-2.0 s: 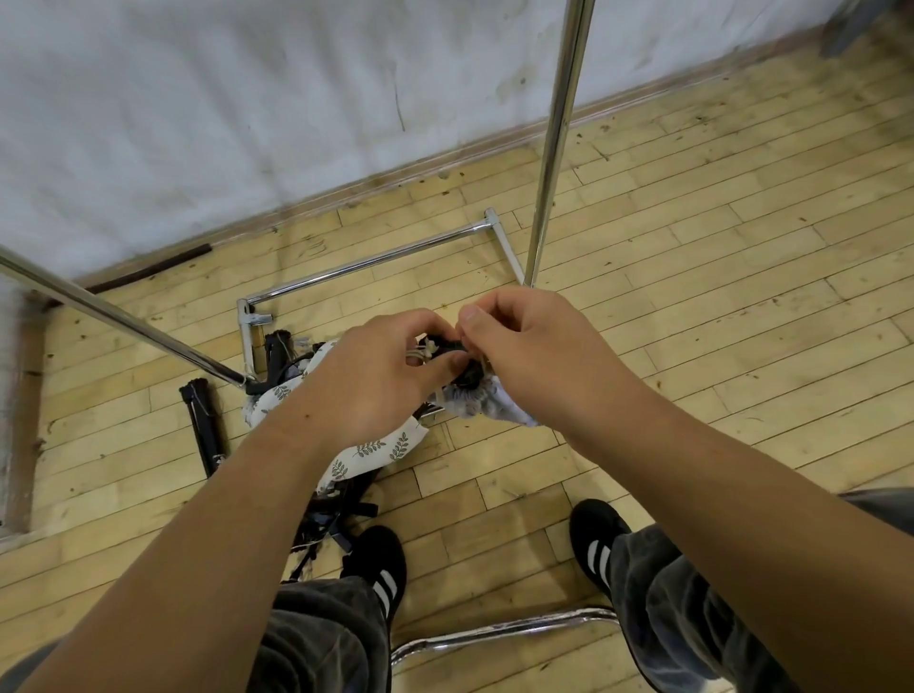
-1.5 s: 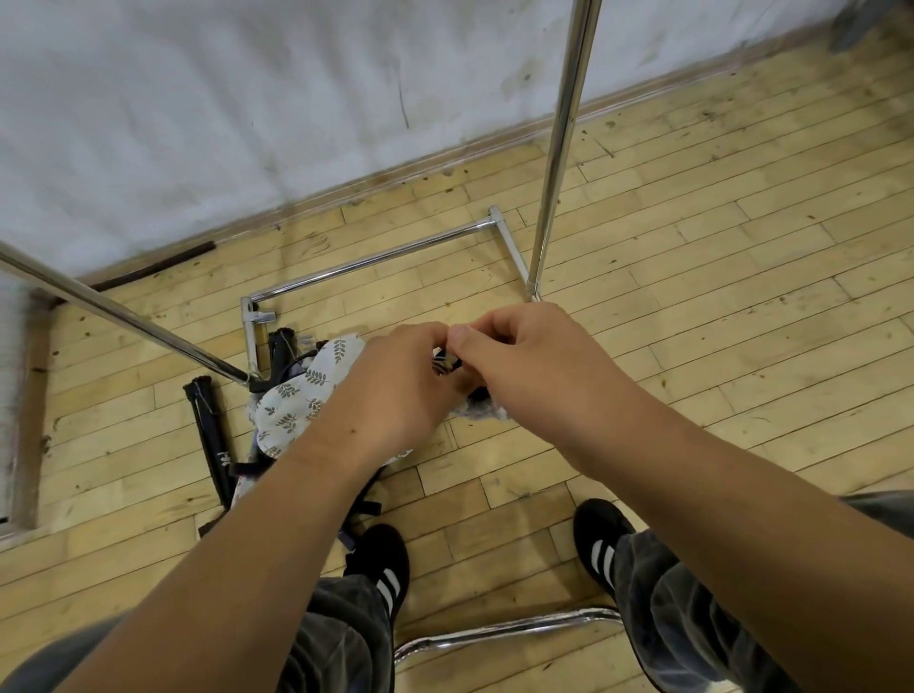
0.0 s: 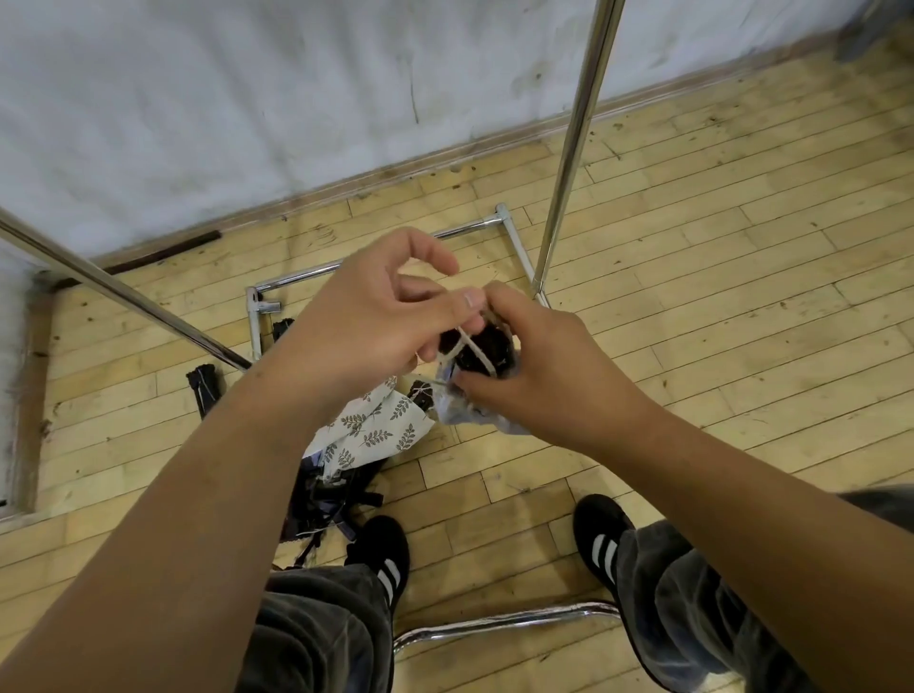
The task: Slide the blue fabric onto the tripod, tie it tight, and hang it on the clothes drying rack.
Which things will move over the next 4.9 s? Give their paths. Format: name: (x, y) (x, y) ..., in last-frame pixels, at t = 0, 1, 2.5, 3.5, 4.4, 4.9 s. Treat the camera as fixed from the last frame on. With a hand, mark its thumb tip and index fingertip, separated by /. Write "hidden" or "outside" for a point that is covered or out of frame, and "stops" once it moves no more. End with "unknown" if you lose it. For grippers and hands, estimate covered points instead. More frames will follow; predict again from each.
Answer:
blue floral drawstring bag with black pump inside: (474, 393) (492, 429) (487, 415) (471, 401) (488, 420) (479, 410)
left hand: (480, 288)/(467, 269) (483, 266)/(487, 226) (491, 323)/(507, 278) (468, 318)/(489, 286) (520, 308)/(537, 309) (502, 327)/(524, 348)
right hand: (455, 376)/(465, 331) (448, 390)/(460, 365) (455, 378)/(468, 347) (469, 363)/(451, 371) (449, 348)/(434, 364) (435, 393)/(406, 348)

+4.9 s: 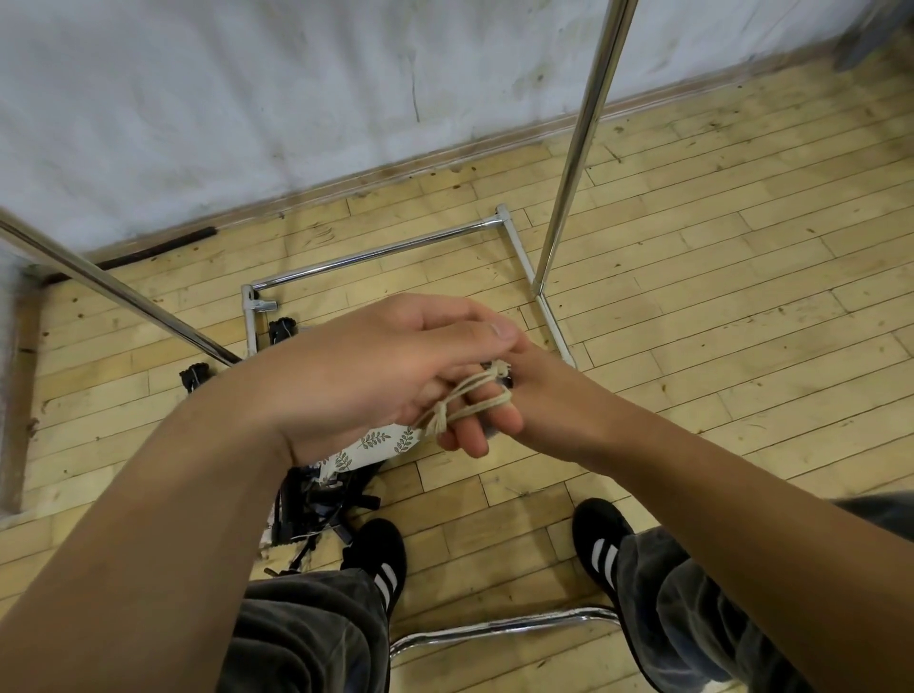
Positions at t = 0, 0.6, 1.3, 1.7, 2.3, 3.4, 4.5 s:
blue floral drawstring bag with black pump inside: (490, 417) (468, 430) (459, 406) (445, 426) (435, 462) outside hidden
left hand: (519, 332)/(537, 354) (543, 314)/(540, 330) (467, 308)/(487, 322) (484, 303)/(533, 298) (430, 316)/(448, 298) unknown
right hand: (442, 398)/(414, 352) (415, 397)/(426, 414) (420, 369)/(418, 364) (409, 389)/(418, 414) (388, 378)/(384, 395) unknown

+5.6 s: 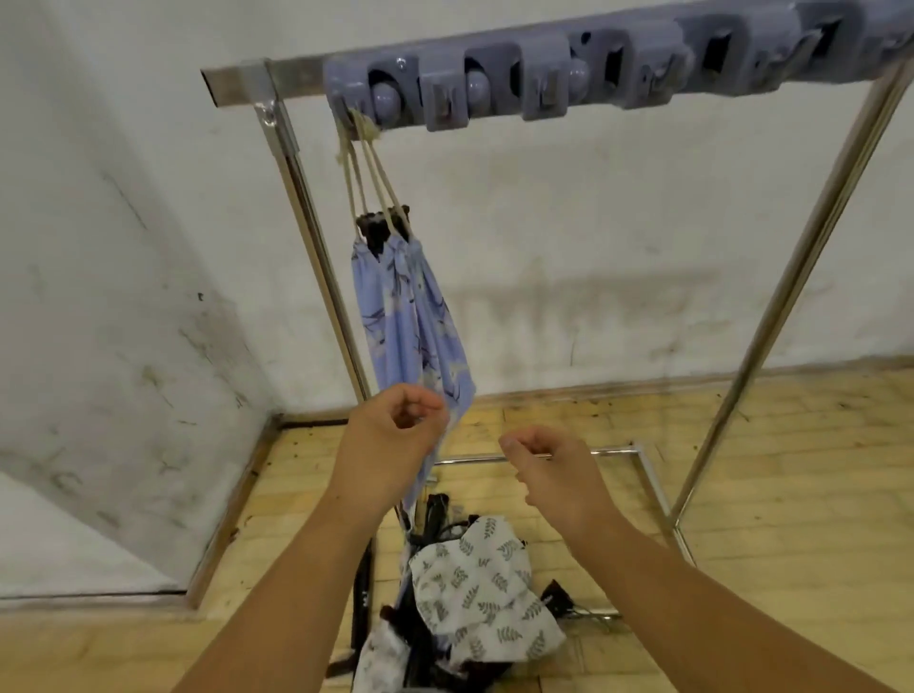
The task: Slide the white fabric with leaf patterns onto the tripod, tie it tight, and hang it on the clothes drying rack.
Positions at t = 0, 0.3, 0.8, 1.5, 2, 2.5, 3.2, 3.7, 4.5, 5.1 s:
white leaf-patterned drawstring bag: (466, 576) (466, 576) (466, 576) (466, 576) (466, 576) (509, 546) (596, 576) outside outside outside
left hand: (445, 409)/(445, 410) (470, 485)/(469, 479) (491, 576)/(489, 572) (487, 640)/(487, 627) (485, 619)/(484, 610) (485, 624)/(484, 609) (539, 538)/(547, 532) outside outside outside
right hand: (502, 433)/(499, 443) (539, 517)/(533, 525) (584, 602)/(583, 606) outside outside outside (642, 603)/(632, 616) (723, 629)/(706, 689) outside outside

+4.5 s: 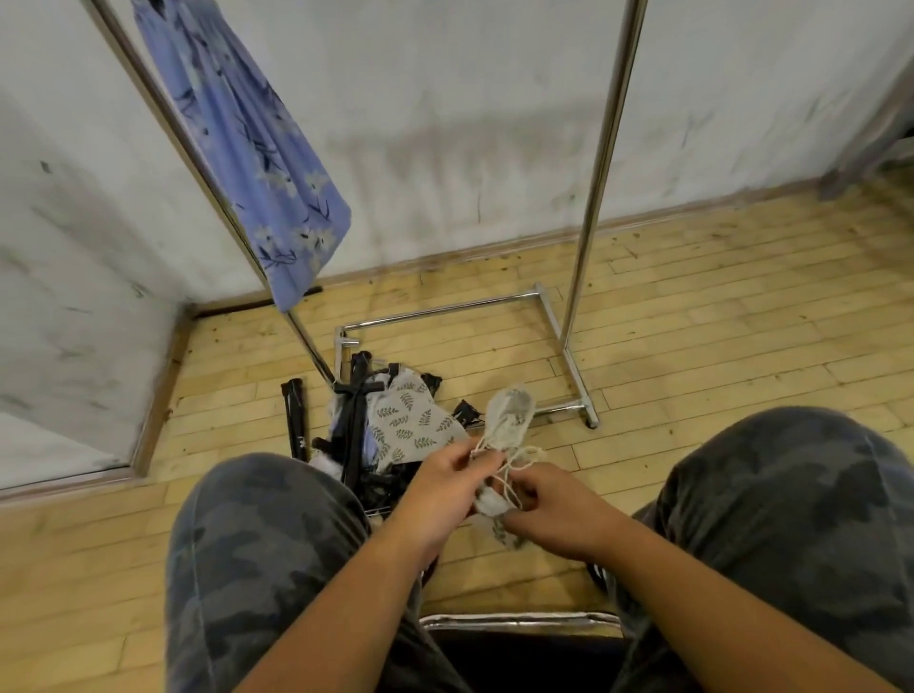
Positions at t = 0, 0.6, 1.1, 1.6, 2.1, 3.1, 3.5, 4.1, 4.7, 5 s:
white leaf-patterned drawstring bag: (503, 457) (506, 474) (505, 488) (510, 468) (502, 485) (498, 477) (506, 474) (508, 476) (518, 466) (495, 466)
left hand: (501, 450)/(510, 443) (483, 437)/(493, 451) (432, 456)/(444, 449) (448, 435)/(457, 420) (408, 440)/(435, 424) (470, 510)/(463, 454) (463, 505)/(491, 434) (494, 512)/(509, 428) (489, 504)/(495, 421) (461, 490)/(459, 419)
right hand: (501, 518)/(484, 509) (514, 434)/(504, 440) (527, 443)/(522, 449) (571, 451)/(554, 447) (559, 451)/(541, 418) (552, 445)/(527, 459) (543, 455)/(537, 421) (529, 424)/(510, 433) (564, 464)/(550, 411) (539, 463)/(529, 400)

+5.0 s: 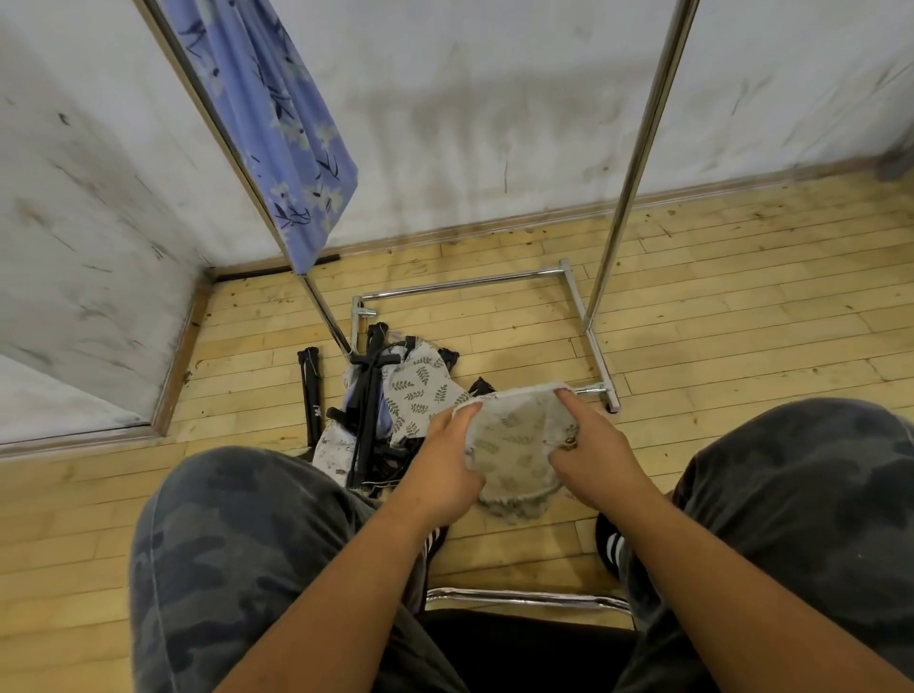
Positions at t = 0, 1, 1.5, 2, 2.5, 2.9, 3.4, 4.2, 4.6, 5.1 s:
white leaf-patterned drawstring bag: (514, 449) (451, 420) (456, 416) (461, 412) (475, 423) (489, 458) (562, 537) (567, 482) (545, 475) (549, 456)
black hand pump with hose: (368, 404) (368, 404) (368, 403) (370, 401) (383, 385) (401, 426) (540, 493) (658, 408) (663, 393) (677, 381)
left hand: (477, 471)/(479, 398) (382, 429)/(368, 425) (381, 444)/(356, 444) (388, 425)/(370, 437) (405, 394)/(384, 425) (417, 424)/(418, 444) (542, 488)/(552, 516) (521, 461)/(489, 451) (494, 480)/(496, 444) (498, 481)/(504, 429)
right hand: (562, 448)/(553, 382) (460, 444)/(489, 381) unknown

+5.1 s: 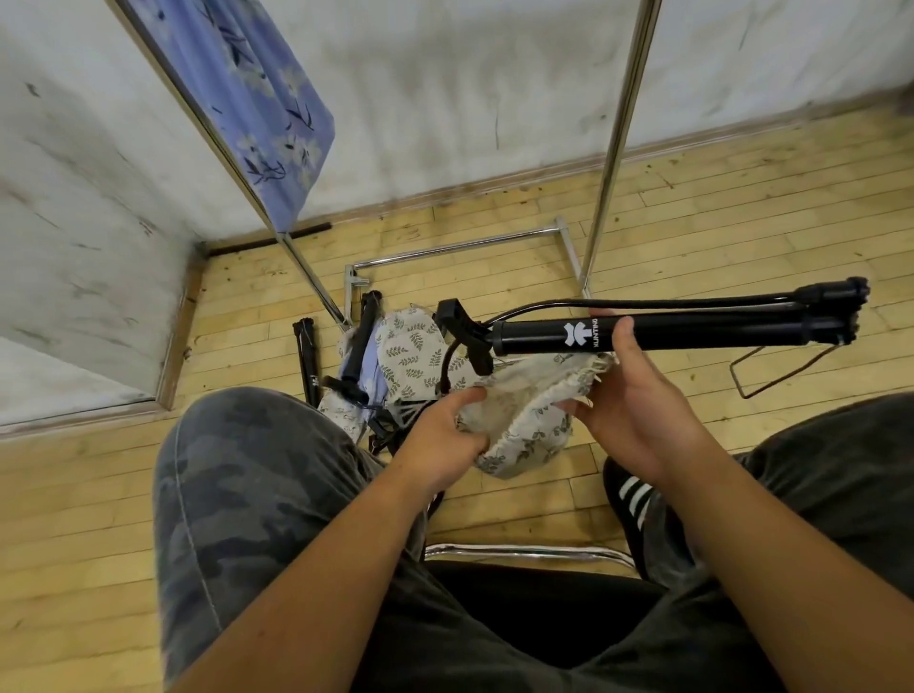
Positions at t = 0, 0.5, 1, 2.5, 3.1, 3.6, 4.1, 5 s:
white leaf-patterned drawstring bag: (528, 412) (545, 406) (545, 411) (546, 403) (545, 406) (554, 402) stops
black hand pump with hose: (657, 332) (693, 325) (688, 327) (699, 329) (698, 328) (691, 330) (693, 330) (706, 325)
left hand: (479, 438)/(485, 388) (496, 441)/(516, 386) (496, 441)/(506, 393) (458, 413)/(477, 376) (453, 410)/(443, 362) (442, 417)/(483, 387) (442, 410)/(474, 389) (465, 395)/(466, 397)
right hand: (620, 318)/(573, 328) (662, 307)/(599, 314) (664, 305)/(601, 312) (705, 305)/(628, 311) (701, 307)/(634, 313) (706, 309)/(633, 312) (711, 308)/(640, 313) (695, 305)/(645, 316)

